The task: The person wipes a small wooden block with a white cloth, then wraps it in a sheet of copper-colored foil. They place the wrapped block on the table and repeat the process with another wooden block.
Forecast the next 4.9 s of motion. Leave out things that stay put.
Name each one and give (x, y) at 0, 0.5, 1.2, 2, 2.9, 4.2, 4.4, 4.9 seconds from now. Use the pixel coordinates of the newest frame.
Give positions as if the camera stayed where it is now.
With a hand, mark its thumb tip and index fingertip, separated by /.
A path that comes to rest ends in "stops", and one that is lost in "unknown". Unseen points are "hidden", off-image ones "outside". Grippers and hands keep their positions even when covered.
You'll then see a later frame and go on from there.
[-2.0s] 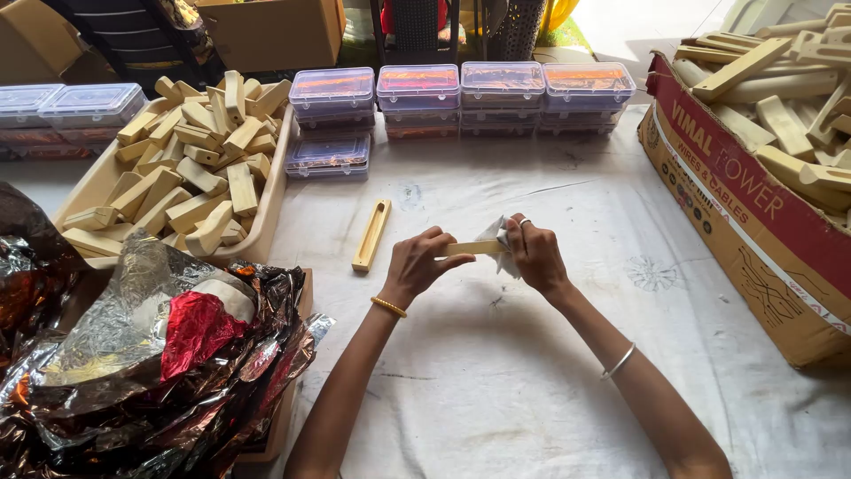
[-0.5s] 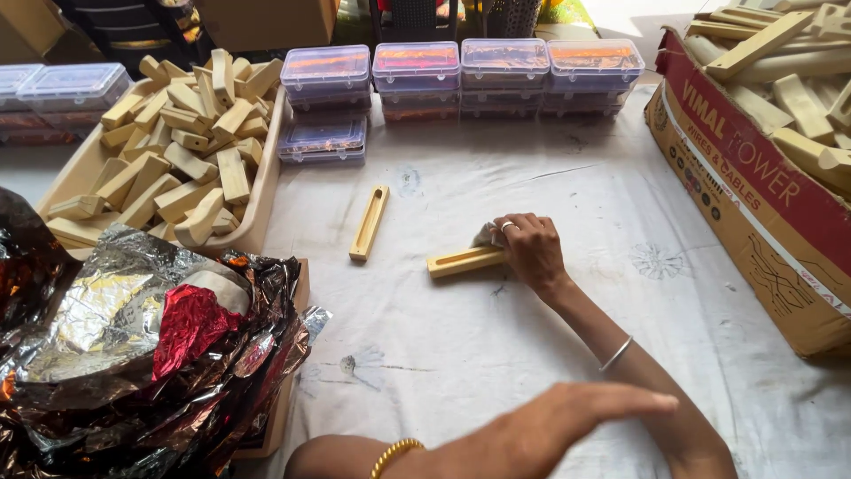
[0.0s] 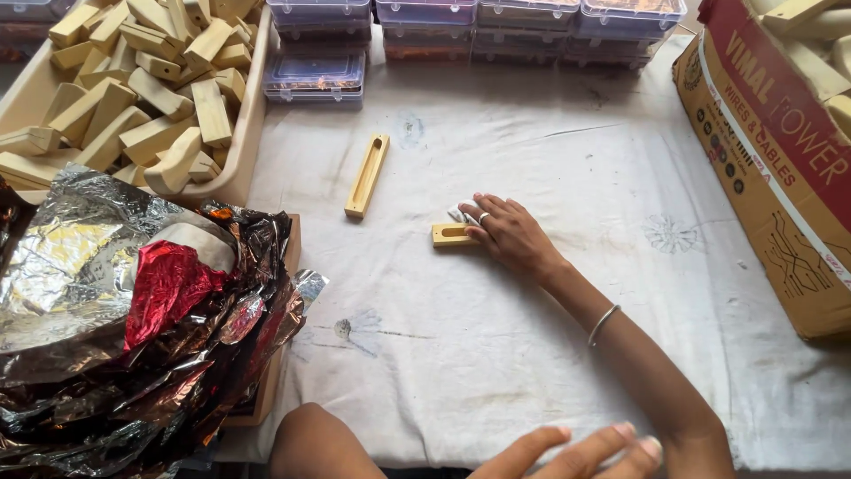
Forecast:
grooved wooden block: (468, 234) (467, 249) (519, 196) (511, 201) (508, 192) (511, 224) (498, 227) (495, 222)
white cloth: (464, 216) (467, 237) (531, 190) (542, 166) (510, 191) (540, 195) (532, 199) (542, 214)
right hand: (466, 236)/(462, 210) (463, 259)/(460, 216) (520, 187)/(527, 168) (541, 168)/(517, 174) (513, 195)/(504, 187) (534, 176)/(535, 196) (534, 180)/(536, 202) (523, 199)/(552, 201)

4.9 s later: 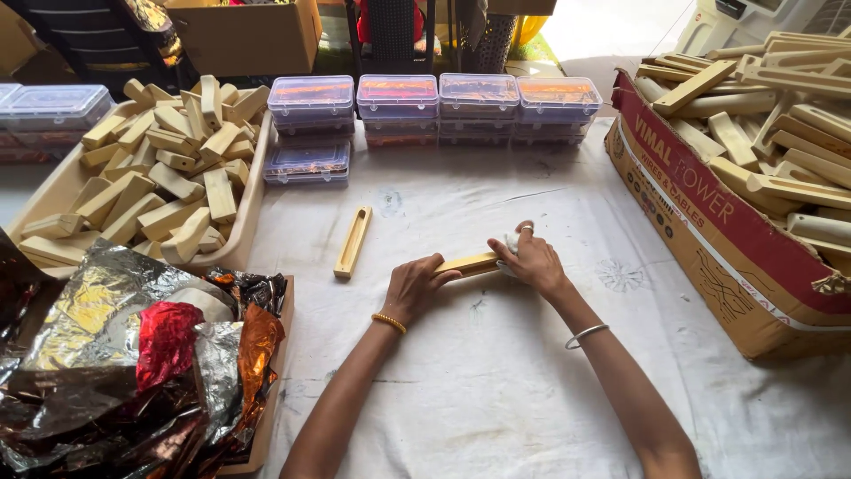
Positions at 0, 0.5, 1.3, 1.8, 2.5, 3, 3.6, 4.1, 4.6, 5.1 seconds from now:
white cloth: (508, 255) (427, 260) (424, 263) (488, 250) (434, 262) (498, 257) (448, 253) (480, 243) (487, 253) (434, 256)
left hand: (459, 275)/(436, 275) (439, 272)/(432, 271) stops
right hand: (490, 243)/(515, 244) (435, 271)/(429, 247) (439, 268)/(425, 247) (495, 255)/(484, 242) (446, 265)/(432, 247) (501, 255)/(492, 246) (461, 257)/(442, 242) (490, 253)/(486, 242) (482, 256)/(471, 247) (461, 261)/(440, 243)

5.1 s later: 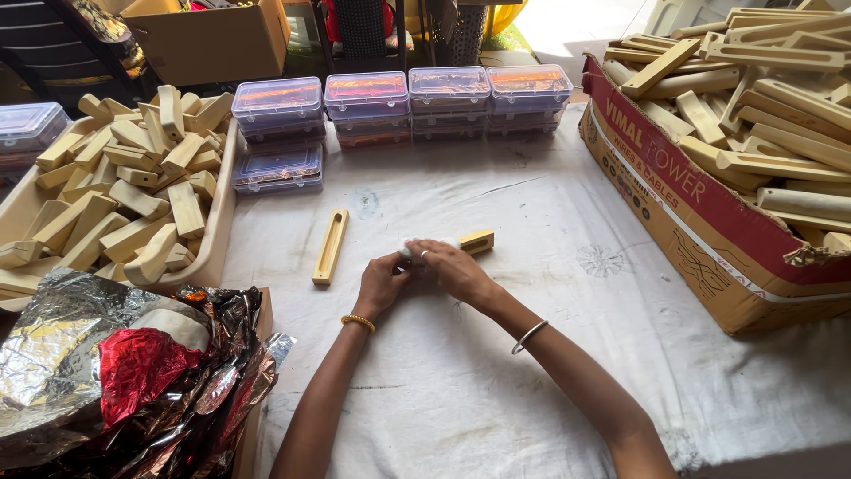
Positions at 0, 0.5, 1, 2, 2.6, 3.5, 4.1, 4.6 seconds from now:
grooved wooden block: (451, 249) (445, 250) (450, 255) (457, 260) (450, 267) (403, 249) (425, 252) (407, 249)
white cloth: (411, 254) (490, 250) (450, 251) (424, 260) (451, 252) (446, 263) (441, 246) hidden
left hand: (417, 271)/(413, 267) (418, 266)/(414, 256) (422, 267)/(414, 241) (418, 271)/(414, 255) (426, 280)/(414, 248) (384, 233)/(381, 221) (422, 248)/(406, 213) (396, 245)/(381, 223)
right hand: (439, 257)/(416, 240) (494, 245)/(483, 238) (458, 255)/(448, 250) (436, 265)/(419, 247) (458, 265)/(454, 254) (442, 263)/(435, 254) (438, 251)/(435, 241) (507, 238)/(511, 202)

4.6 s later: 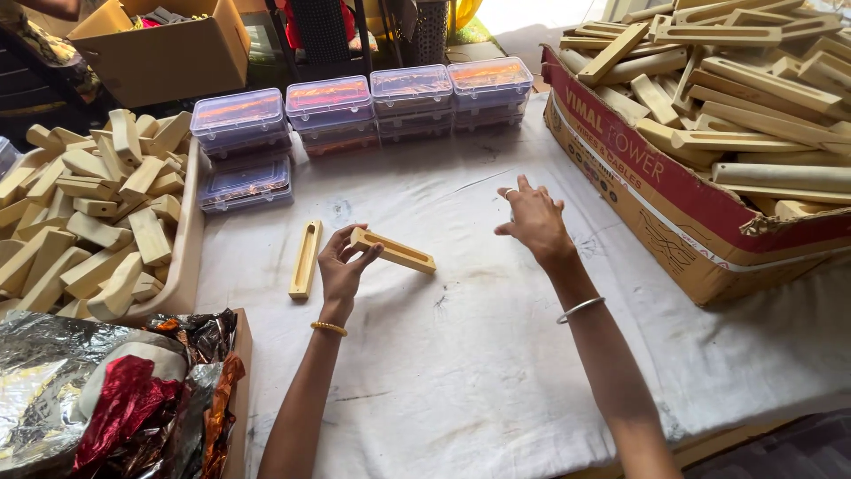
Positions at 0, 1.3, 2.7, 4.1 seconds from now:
grooved wooden block: (394, 250) (430, 273) (423, 270) (385, 295)
grooved wooden block: (306, 259) (435, 248) (421, 259) (382, 283)
left hand: (383, 247)/(367, 226) (399, 269)/(376, 222) (394, 282)/(393, 259) (54, 376)/(14, 382)
right hand: (492, 232)/(494, 196) (452, 258)/(454, 236) (450, 267)/(440, 247) (103, 378)/(101, 330)

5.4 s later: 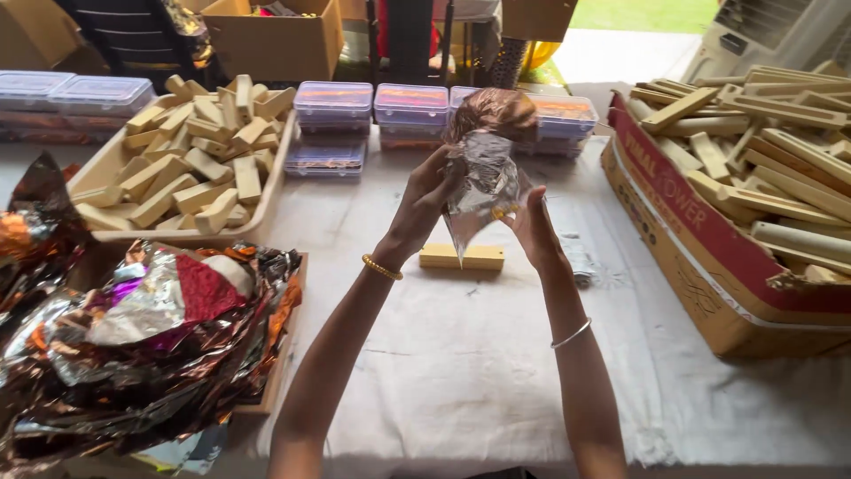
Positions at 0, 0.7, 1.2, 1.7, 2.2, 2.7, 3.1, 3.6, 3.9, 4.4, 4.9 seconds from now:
grooved wooden block: (461, 262) (491, 265) (507, 266) (504, 268) (561, 196) (508, 258) (509, 261) (509, 263) (509, 263) (507, 267) (493, 259)
grooved wooden block: (461, 253) (491, 254) (508, 255) (505, 258) (563, 187) (509, 249) (510, 251) (510, 253) (510, 253) (508, 255) (493, 251)
copper and silver foil sheet: (484, 170) (462, 221) (449, 247) (441, 247) (500, 287) (514, 316) (513, 313) (511, 317) (511, 312) (512, 306) (490, 304)
left hand: (460, 170)/(467, 173) (427, 226)/(417, 219) (480, 269)/(466, 223) (475, 273)/(455, 220) (537, 327)/(529, 270) (547, 366)/(552, 303) (542, 336)/(539, 299) (481, 256)/(460, 238) (478, 266)/(470, 246) (483, 270)/(467, 239) (460, 267)/(461, 240)
right hand: (540, 192)/(505, 170) (515, 260)/(523, 244) (499, 268)/(514, 239) (519, 271)/(510, 250) (570, 221)/(588, 198) (531, 269)/(531, 244) (524, 264)/(528, 242) (515, 254)/(523, 242) (514, 258)/(523, 247) (515, 282)/(525, 243) (506, 274)/(510, 235)

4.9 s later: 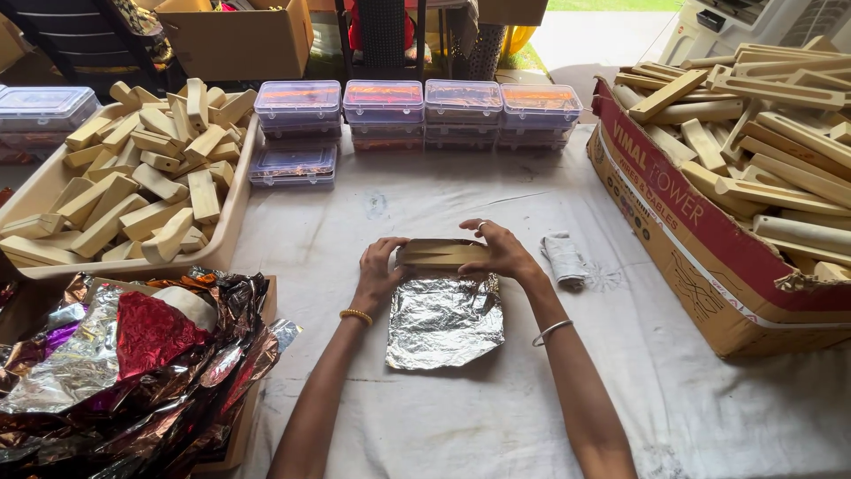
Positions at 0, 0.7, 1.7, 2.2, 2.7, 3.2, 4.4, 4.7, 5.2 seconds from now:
copper and silver foil sheet: (445, 306) (443, 302) (442, 305) (441, 302) (438, 294) (439, 285) (448, 306) (447, 299) (447, 286)
left hand: (411, 270)/(409, 241) (417, 267)/(410, 241) (419, 261)/(405, 236) (417, 256)/(407, 252) (416, 270)/(398, 235) (415, 275)/(407, 243) (419, 272)/(419, 247) (423, 265)/(426, 253) (423, 264)/(427, 257)
right hand: (459, 274)/(460, 232) (463, 264)/(459, 234) (460, 262)/(462, 242) (459, 260)/(462, 246) (464, 273)/(463, 241) (451, 256)/(459, 244) stops

